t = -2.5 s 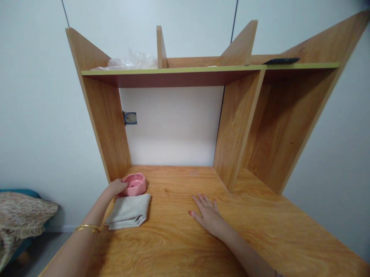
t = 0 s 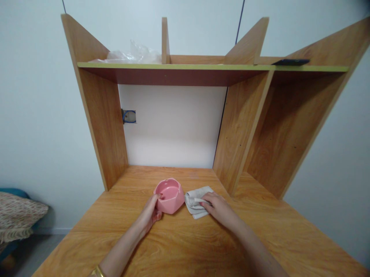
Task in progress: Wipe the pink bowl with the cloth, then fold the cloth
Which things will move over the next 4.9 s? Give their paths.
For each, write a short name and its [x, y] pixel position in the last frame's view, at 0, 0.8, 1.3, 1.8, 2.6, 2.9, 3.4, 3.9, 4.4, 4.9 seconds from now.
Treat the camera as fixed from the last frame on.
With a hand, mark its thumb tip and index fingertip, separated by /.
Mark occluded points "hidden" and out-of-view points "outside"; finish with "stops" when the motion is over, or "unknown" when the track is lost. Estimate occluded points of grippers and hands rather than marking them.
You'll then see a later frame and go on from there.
pink bowl: [169, 195] [171, 198] [179, 215] [178, 213] [179, 213] [184, 193] [182, 197] [181, 207] [180, 195] [180, 204]
light grey cloth: [199, 202] [200, 201] [185, 197] [187, 203] [191, 211] [196, 203] [194, 210] [193, 211] [191, 209] [195, 213]
left hand: [161, 193]/[163, 199] [163, 194]/[165, 202] [172, 200]/[173, 204] [174, 204]/[176, 197] [177, 212]/[175, 189] [183, 211]/[170, 185] [185, 217]/[176, 207] [180, 217]/[175, 195] [186, 214]/[176, 198] [182, 219]/[172, 195]
right hand: [201, 204]/[199, 206] [203, 196]/[201, 201] [186, 195]/[183, 196] unknown

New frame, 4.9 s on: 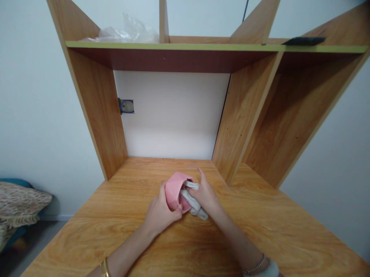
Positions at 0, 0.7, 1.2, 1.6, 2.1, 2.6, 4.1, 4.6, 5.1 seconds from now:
pink bowl: [179, 192] [182, 182] [180, 187] [178, 199] [182, 183] [178, 192] [179, 199] [180, 184] [179, 200]
light grey cloth: [194, 201] [191, 199] [192, 202] [192, 206] [192, 201] [193, 205] [193, 211] [190, 207] [193, 212]
left hand: [181, 206]/[171, 184] [178, 193]/[162, 174] [180, 198]/[170, 179] [178, 203]/[171, 182] [183, 197]/[169, 176] [178, 200]/[171, 181] [177, 204]/[175, 183] [182, 196]/[166, 174] [176, 202]/[174, 180]
right hand: [188, 187]/[198, 168] [190, 187]/[194, 173] [187, 189]/[197, 175] [190, 192]/[196, 171] [191, 186]/[197, 173] [190, 188]/[199, 169] [192, 195]/[195, 171] [191, 187]/[196, 173] [189, 194]/[194, 172]

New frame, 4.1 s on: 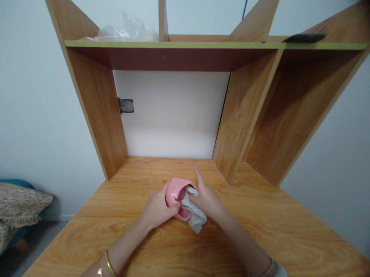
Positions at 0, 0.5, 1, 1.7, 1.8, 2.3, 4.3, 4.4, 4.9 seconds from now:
pink bowl: [180, 198] [180, 183] [180, 199] [180, 182] [181, 182] [180, 197] [180, 194] [183, 199] [180, 196]
left hand: [178, 204]/[175, 183] [182, 195]/[167, 174] [177, 201]/[174, 180] [180, 192]/[166, 171] [183, 194]/[167, 174] [178, 200]/[173, 179] [179, 196]/[173, 178] [180, 199]/[177, 181] [177, 190]/[171, 176]
right hand: [192, 194]/[196, 171] [191, 186]/[196, 172] [190, 193]/[194, 171] [191, 186]/[191, 175] [189, 187]/[189, 175] [189, 191]/[195, 171] [188, 197]/[194, 175] [192, 194]/[198, 172] [194, 190]/[194, 171]

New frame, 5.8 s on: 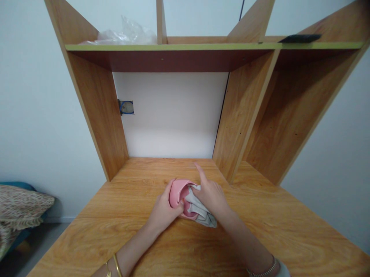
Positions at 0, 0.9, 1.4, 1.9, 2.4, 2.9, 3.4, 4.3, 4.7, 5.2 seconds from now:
pink bowl: [183, 199] [166, 184] [160, 179] [190, 165] [216, 174] stops
light grey cloth: [199, 209] [192, 203] [187, 204] [187, 204] [187, 204] [187, 204] [187, 204] [201, 206] [218, 217] [224, 219]
left hand: [181, 201]/[175, 180] [159, 181]/[162, 190] [157, 180]/[157, 186] [168, 185]/[164, 173] [167, 191]/[171, 189] [167, 194]/[171, 192] [170, 193]/[170, 200] [178, 199]/[175, 200] [176, 201]/[176, 202] [175, 197]/[174, 198]
right hand: [192, 187]/[197, 166] [190, 184]/[193, 177] [169, 172]/[170, 170] [202, 166]/[197, 166] [226, 172]/[222, 164] [226, 174]/[221, 167] [203, 177]/[200, 178] [220, 192]/[222, 191] [255, 212]/[261, 217] unknown

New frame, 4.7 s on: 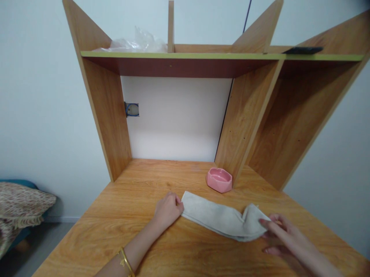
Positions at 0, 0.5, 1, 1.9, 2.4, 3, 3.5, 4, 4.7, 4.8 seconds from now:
light grey cloth: [224, 219] [229, 222] [204, 210] [182, 197] [185, 198] [184, 198] [201, 199] [182, 200] stops
left hand: [179, 203]/[179, 205] [178, 200]/[177, 200] [165, 195]/[164, 197] [146, 185]/[145, 191] [150, 188]/[147, 194] [175, 205]/[181, 204] [166, 194]/[165, 197] [166, 197]/[165, 201] [171, 190]/[169, 191] [173, 190]/[170, 194]

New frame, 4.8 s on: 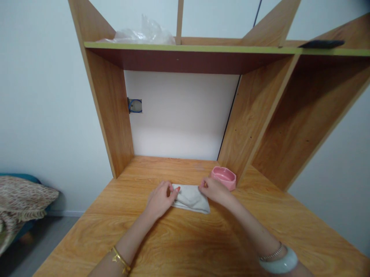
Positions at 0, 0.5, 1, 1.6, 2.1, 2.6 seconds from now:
light grey cloth: [191, 199] [188, 197] [188, 198] [188, 199] [191, 199] [231, 203]
left hand: [177, 189]/[173, 193] [170, 193]/[170, 197] [172, 192]/[171, 196] [174, 186]/[172, 191] [177, 194]/[170, 192] [170, 196]/[168, 186]
right hand: [202, 186]/[202, 189] [203, 198]/[209, 203] [202, 199]/[210, 207] [201, 200]/[208, 206] [205, 200]/[213, 207] [243, 204]/[256, 211]

